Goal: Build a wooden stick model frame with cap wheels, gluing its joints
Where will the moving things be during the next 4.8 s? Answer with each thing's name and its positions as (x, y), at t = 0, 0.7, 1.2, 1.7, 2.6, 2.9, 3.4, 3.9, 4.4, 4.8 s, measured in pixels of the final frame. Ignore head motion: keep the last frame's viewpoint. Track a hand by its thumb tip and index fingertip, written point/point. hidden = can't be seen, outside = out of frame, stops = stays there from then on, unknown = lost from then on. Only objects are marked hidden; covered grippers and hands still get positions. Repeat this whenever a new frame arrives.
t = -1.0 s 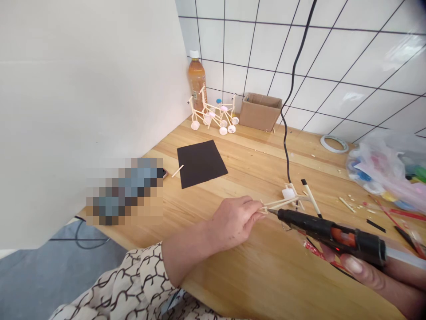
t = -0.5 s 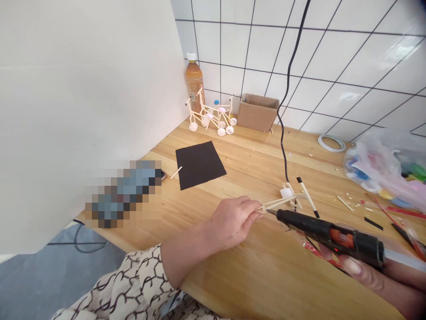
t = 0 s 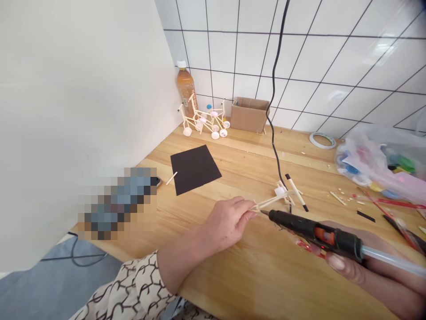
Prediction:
black hot glue gun: (315, 233) (322, 238) (361, 197) (401, 155) (304, 159) (309, 164) stops
left hand: (255, 213)/(258, 211) (253, 211)/(258, 210) (253, 210)/(255, 214) (251, 210)/(255, 215) (252, 209)/(254, 215) (253, 210)/(255, 214) (253, 207)/(255, 212) (254, 206)/(257, 197) (256, 206)/(257, 210) (257, 207)/(257, 213)
right hand: (332, 258)/(315, 225) (339, 265)/(322, 229) unknown

